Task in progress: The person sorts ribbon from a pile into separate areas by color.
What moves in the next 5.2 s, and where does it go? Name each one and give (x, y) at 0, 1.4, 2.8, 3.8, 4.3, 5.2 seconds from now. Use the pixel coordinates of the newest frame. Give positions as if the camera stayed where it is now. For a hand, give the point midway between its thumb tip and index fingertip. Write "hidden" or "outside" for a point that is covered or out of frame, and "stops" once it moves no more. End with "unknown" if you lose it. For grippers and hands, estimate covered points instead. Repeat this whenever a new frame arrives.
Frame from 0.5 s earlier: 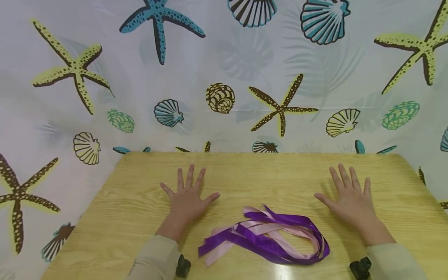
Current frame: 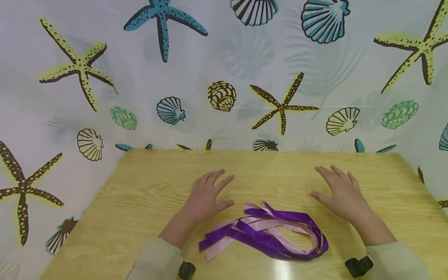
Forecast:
short purple ribbon: hidden (282, 244) (287, 230) (262, 209) (260, 201) (268, 194)
left hand: (221, 185) (243, 216) (211, 200) (186, 192) (183, 189) (180, 184)
right hand: (292, 175) (252, 219) (275, 226) (283, 212) (302, 203) (326, 191)

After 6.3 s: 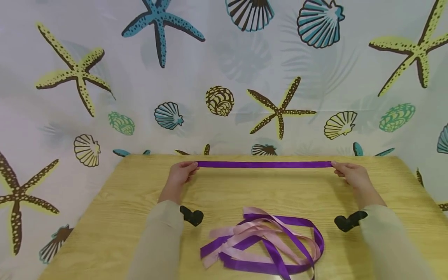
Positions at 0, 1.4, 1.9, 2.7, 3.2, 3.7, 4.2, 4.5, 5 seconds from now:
long purple ribbon: (287, 276) (287, 276) (287, 276) (287, 276) (287, 276) (287, 276) (291, 273) (281, 256) (281, 219)
left hand: (189, 160) (192, 166) (191, 166) (183, 165) (210, 178) (241, 224) (249, 225) (254, 216) (241, 206)
right hand: (310, 161) (305, 167) (306, 168) (319, 158) (286, 190) (251, 236) (253, 229) (253, 219) (267, 212)

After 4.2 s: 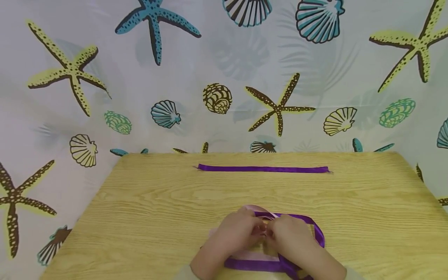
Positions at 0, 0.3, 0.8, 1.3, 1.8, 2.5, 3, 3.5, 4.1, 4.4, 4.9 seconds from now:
long purple ribbon: (291, 272) (281, 255) (281, 217) (283, 198) (275, 183) (272, 184) (279, 192) (273, 191) (269, 174) (267, 175) (264, 176)
left hand: (248, 224) (253, 215) (240, 205) (211, 191) (181, 181) (158, 179) (154, 183) (152, 177) (161, 168) (161, 169) (158, 171)
right hand: (252, 228) (252, 218) (266, 211) (283, 194) (304, 178) (348, 178) (370, 186) (355, 179) (341, 166) (337, 168) (340, 173)

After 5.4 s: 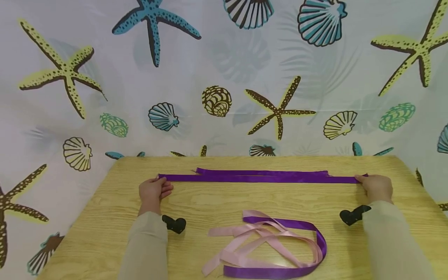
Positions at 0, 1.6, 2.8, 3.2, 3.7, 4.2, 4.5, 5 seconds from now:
medium purple ribbon: (323, 253) (323, 253) (309, 241) (311, 245) (318, 210) (286, 195) (279, 192) (275, 193)
right hand: (337, 174) (305, 185) (280, 210) (279, 212) (302, 205) (316, 201) (324, 201) (334, 193)

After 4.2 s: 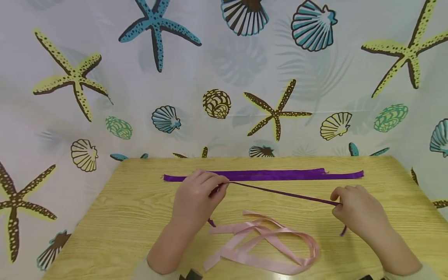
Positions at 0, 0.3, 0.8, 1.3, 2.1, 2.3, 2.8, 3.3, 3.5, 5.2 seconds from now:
medium purple ribbon: (283, 193) (277, 191) (274, 192) (266, 187) (269, 181) (268, 185) stops
left hand: (216, 178) (201, 175) (185, 182) (175, 182) (185, 178) (186, 180) (186, 181) (183, 181) (182, 181) (172, 171)
right hand: (312, 199) (320, 199) (330, 192) (327, 182) (326, 173) (325, 175) (323, 176) (322, 177) (323, 178) (336, 162)

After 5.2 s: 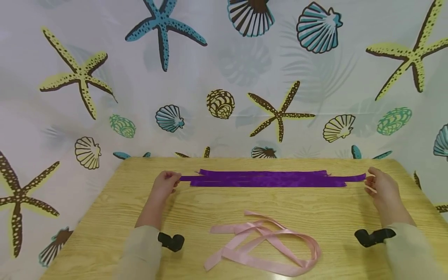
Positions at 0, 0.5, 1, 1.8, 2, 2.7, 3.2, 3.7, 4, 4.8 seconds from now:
pink satin ribbon: (311, 240) (311, 240) (314, 244) (312, 245) (310, 243) (276, 201) (258, 196) (261, 202) stops
left hand: (174, 170) (227, 193) (239, 205) (246, 206) (239, 204) (200, 186) (178, 184) (180, 191) stops
right hand: (339, 164) (281, 190) (259, 210) (250, 205) (256, 204) (281, 199) (304, 194) (314, 196) stops

